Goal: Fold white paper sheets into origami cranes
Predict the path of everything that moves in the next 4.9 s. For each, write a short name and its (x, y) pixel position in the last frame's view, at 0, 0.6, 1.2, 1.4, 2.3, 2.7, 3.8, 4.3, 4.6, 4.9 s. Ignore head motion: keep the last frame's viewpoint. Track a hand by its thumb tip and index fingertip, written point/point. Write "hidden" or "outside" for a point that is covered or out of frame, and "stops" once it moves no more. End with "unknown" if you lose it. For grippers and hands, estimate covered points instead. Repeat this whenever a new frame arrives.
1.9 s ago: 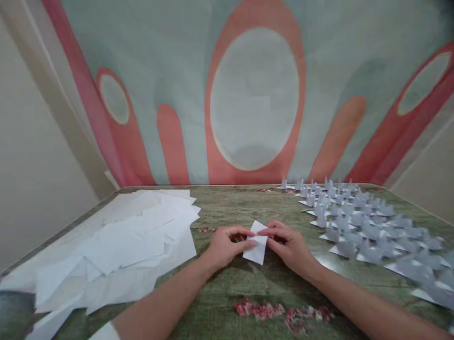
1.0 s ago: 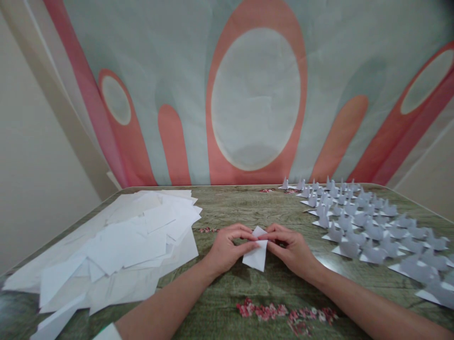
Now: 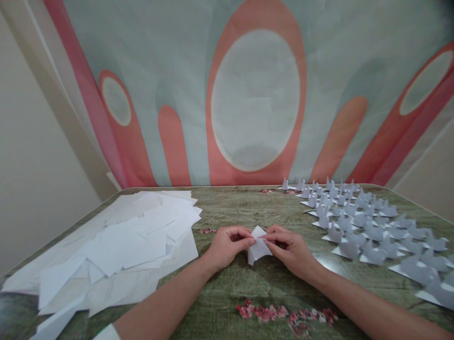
folded white origami paper: (259, 245) (256, 241) (256, 244) (257, 245) (256, 249) (256, 247) (259, 247) (261, 254) stops
left hand: (256, 243)/(254, 243) (252, 236)/(248, 237) (254, 237)/(249, 233) (255, 238)/(253, 232) (257, 236)/(251, 239) (254, 234)/(249, 238) (257, 236)/(251, 237) (261, 244)/(258, 242) (261, 243)/(260, 241) (259, 238)/(257, 234)
right hand: (264, 243)/(257, 244) (266, 237)/(265, 243) (265, 237)/(265, 235) (265, 239)/(260, 242) (264, 242)/(262, 247) (266, 245)/(262, 247) (266, 240)/(265, 247) (267, 240)/(267, 243) stops

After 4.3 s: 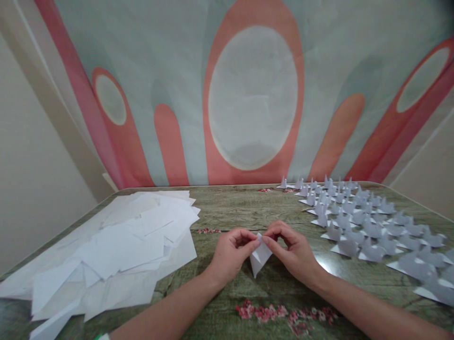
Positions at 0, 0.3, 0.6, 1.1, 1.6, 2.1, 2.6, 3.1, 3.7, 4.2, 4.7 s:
folded white origami paper: (260, 254) (259, 254) (259, 254) (259, 259) (260, 265) (261, 268) (262, 268) (261, 266) (263, 252) (262, 246) (261, 246)
right hand: (266, 240)/(266, 242) (267, 239)/(267, 243) (267, 238)/(266, 244) (266, 242)/(265, 247) (266, 246)/(265, 250) (265, 247)/(266, 253) (265, 247)/(267, 252) (262, 246)/(264, 244) (268, 237)/(266, 238) (271, 236)/(270, 238) (270, 238)/(271, 240)

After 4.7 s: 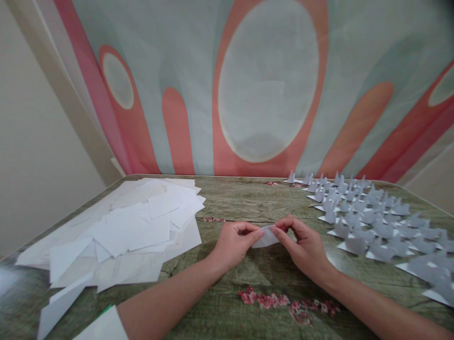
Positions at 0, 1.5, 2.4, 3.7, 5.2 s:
left hand: (267, 233)/(265, 237) (263, 228)/(261, 233) (261, 225)/(261, 229) (261, 227)/(262, 227) (252, 235)/(264, 224)
right hand: (276, 230)/(276, 231) (268, 233)/(274, 241) (272, 232)/(272, 240) (272, 227)/(267, 230) (270, 230)/(270, 230)

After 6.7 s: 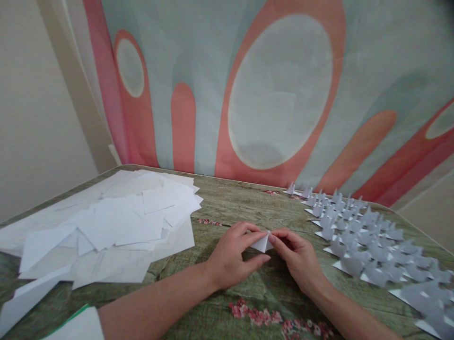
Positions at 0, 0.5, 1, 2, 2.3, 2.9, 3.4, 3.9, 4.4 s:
folded white origami paper: (263, 243) (265, 240) (261, 247) (261, 249) (261, 252) (264, 252) (264, 258) (265, 261) (261, 253)
left hand: (267, 260)/(271, 236) (265, 253)/(269, 244) (261, 244)/(262, 245) (260, 244)/(261, 244) (261, 245)/(262, 246) (262, 246)/(263, 246) (263, 248)/(261, 253) (265, 251)/(261, 265) (262, 246)/(261, 257)
right hand: (271, 237)/(267, 237) (272, 239)/(269, 242) (267, 247)/(262, 246) (266, 248)/(258, 246) (266, 248)/(261, 250) (267, 244)/(264, 250) (265, 244)/(264, 251) stops

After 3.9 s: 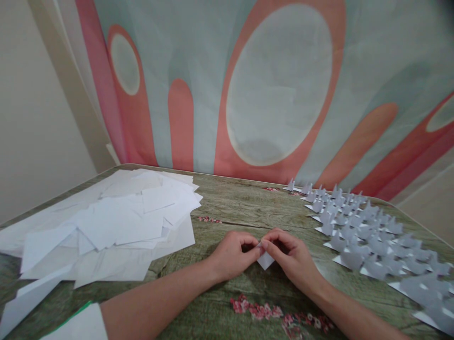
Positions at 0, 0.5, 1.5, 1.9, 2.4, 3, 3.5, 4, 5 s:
folded white origami paper: (265, 257) (261, 249) (263, 239) (258, 234) (258, 240) (259, 244) (261, 247) (260, 247) (262, 242)
left hand: (265, 248)/(261, 261) (262, 242)/(261, 253) (261, 238)/(257, 248) (258, 231)/(253, 240) (260, 234)/(255, 242) (260, 238)/(258, 246) (261, 240)/(258, 254) (262, 239)/(262, 244) (260, 235)/(259, 243)
right hand: (264, 242)/(263, 249) (263, 240)/(261, 246) (258, 247)/(262, 259) (259, 243)/(263, 257) (259, 247)/(262, 258) (265, 239)/(267, 248) (266, 239)/(268, 246) (265, 239)/(266, 247) (267, 234)/(265, 242)

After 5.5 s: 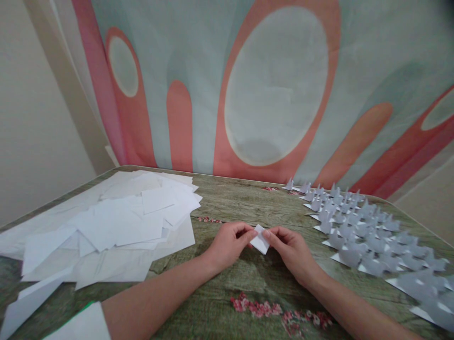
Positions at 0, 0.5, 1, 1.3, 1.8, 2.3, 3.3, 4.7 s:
folded white origami paper: (260, 240) (259, 237) (262, 246) (262, 244) (263, 237) (259, 231) (259, 243) (257, 245)
left hand: (258, 234)/(259, 240) (256, 232)/(259, 230) (261, 242)/(259, 247) (263, 251)/(257, 259) (263, 240)/(255, 255) (259, 234)/(256, 248) (257, 233)/(255, 246) (250, 266)/(258, 251)
right hand: (266, 233)/(264, 242) (265, 235)/(269, 250) (265, 235)/(265, 242) (267, 235)/(268, 241) (271, 229)/(271, 234) (269, 234)/(273, 250) (266, 235)/(265, 241) (267, 243)/(261, 245)

